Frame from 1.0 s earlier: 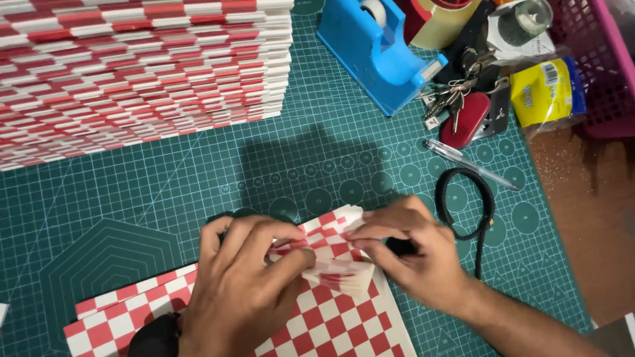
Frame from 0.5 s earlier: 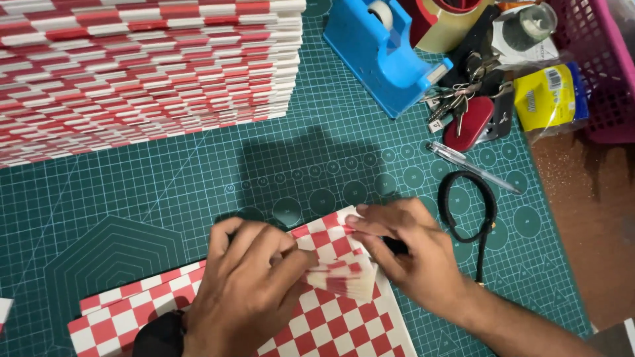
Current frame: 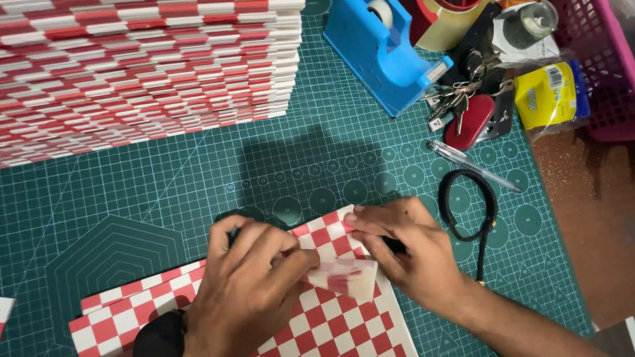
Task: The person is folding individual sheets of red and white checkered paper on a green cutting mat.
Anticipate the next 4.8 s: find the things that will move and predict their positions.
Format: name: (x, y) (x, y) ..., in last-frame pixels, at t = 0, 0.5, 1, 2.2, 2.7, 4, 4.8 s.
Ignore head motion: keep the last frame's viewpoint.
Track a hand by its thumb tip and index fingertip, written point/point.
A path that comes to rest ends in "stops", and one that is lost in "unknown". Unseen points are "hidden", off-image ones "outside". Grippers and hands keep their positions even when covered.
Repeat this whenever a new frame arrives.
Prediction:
red and white checkered paper sheets: (313, 312) (313, 313) (312, 313) (315, 312) (317, 320) outside outside
left hand: (297, 255)/(311, 262) (296, 255)/(310, 266) (283, 253)/(309, 262) (307, 263)/(309, 259) (300, 266)/(310, 266) unknown
right hand: (360, 238)/(354, 218) (357, 240)/(354, 219) (357, 240)/(356, 219) (364, 253)/(371, 229) (370, 259)/(370, 238) (382, 295)/(353, 290) (507, 329)/(486, 280)

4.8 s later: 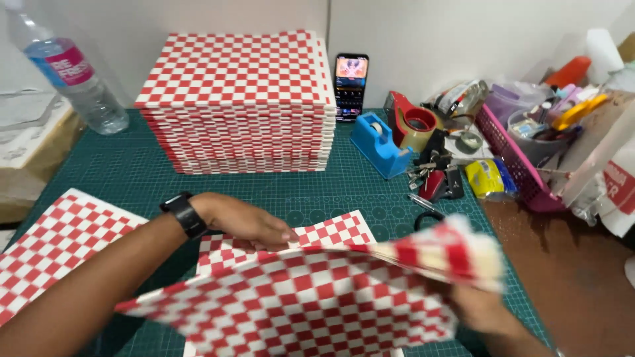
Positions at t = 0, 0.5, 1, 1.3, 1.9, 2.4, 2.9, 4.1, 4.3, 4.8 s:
red and white checkered paper sheets: (313, 296) (277, 251) (238, 202) (40, 269) (23, 305) outside outside (121, 103) (221, 44) (243, 60)
red and white checkered paper sheets: (55, 248) (55, 248) (55, 248) outside hidden hidden hidden hidden hidden hidden
left hand: (289, 241)/(295, 250) (278, 292)/(302, 261) outside outside outside outside outside outside (113, 19)/(95, 9) (136, 36)/(128, 28)

